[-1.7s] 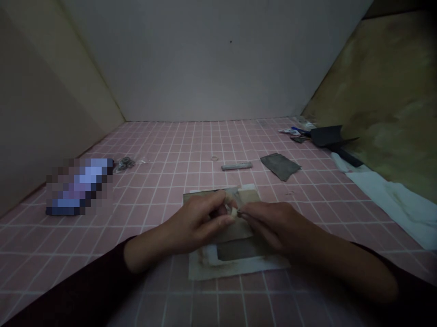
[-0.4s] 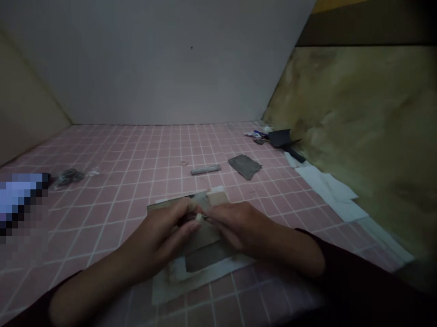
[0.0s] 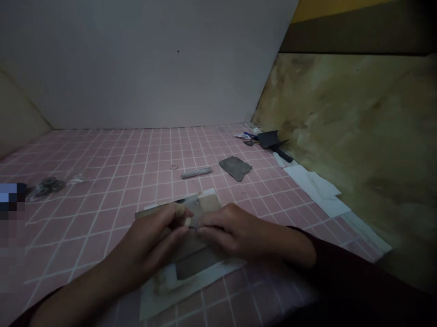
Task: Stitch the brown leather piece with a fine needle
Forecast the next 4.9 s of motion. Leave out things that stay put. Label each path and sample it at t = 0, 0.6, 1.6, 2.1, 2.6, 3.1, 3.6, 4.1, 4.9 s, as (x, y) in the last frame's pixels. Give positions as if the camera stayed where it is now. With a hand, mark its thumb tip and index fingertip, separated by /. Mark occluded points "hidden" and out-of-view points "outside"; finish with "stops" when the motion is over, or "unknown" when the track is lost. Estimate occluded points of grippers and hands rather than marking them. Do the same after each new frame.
fine metal needle: (194, 228) (193, 219) (192, 217) (193, 221) (194, 223) (195, 229) (196, 229) (196, 229) (193, 221)
right hand: (205, 233)/(213, 244) (211, 228)/(197, 228) (209, 229)/(202, 233) (209, 230)/(208, 237) (205, 232)/(207, 239) (205, 233)/(210, 246) (203, 233)/(214, 247) (204, 233)/(215, 247) (210, 230)/(206, 237)

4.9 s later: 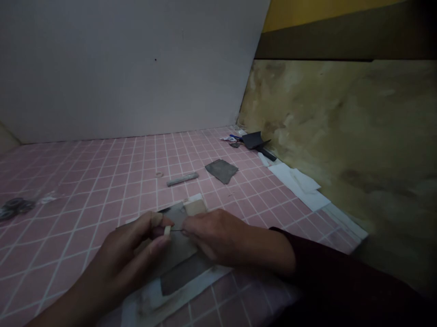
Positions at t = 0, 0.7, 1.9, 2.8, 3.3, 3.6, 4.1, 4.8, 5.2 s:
right hand: (194, 238)/(191, 246) (187, 242)/(200, 254) (193, 239)/(191, 244) (194, 239)/(190, 245) (191, 240)/(191, 248) (188, 241)/(194, 252) (189, 240)/(193, 250) (190, 240)/(194, 250) (190, 237)/(188, 246)

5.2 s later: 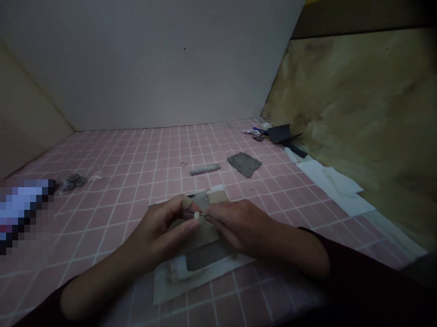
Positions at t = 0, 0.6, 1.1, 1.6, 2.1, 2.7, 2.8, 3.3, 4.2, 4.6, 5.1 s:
small beige leather piece: (197, 215) (203, 223) (201, 220) (201, 220) (199, 218) (197, 216) (195, 215) (196, 217) (198, 217) (197, 218) (199, 221)
fine metal needle: (203, 215) hidden hidden hidden (205, 222) (205, 215) (204, 214) (204, 216) (205, 222) stops
left hand: (198, 221)/(198, 219) (200, 230)/(204, 222) (197, 226)/(202, 217) (196, 226)/(201, 219) (197, 224)/(200, 217) (197, 223)/(198, 219) (196, 222)/(197, 219) (200, 221)/(199, 218) (197, 225)/(199, 215) stops
right hand: (214, 223)/(212, 231) (213, 230)/(225, 242) (211, 227)/(223, 239) (211, 228)/(225, 239) (211, 227)/(224, 238) (214, 223)/(216, 230) (215, 223)/(216, 230) (220, 223)/(217, 227) (212, 228)/(227, 239) stops

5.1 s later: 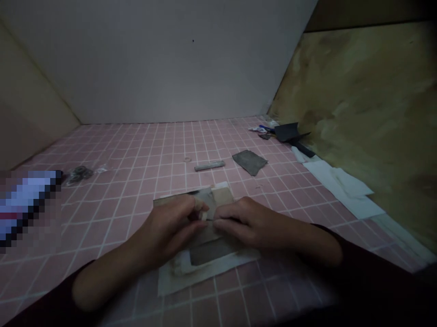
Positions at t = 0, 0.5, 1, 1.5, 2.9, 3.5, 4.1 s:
right hand: (217, 224)/(230, 236) (218, 225)/(232, 237) (217, 225)/(231, 236) (217, 224)/(232, 235) (216, 224)/(231, 237) (217, 225)/(229, 237) (221, 221)/(225, 229)

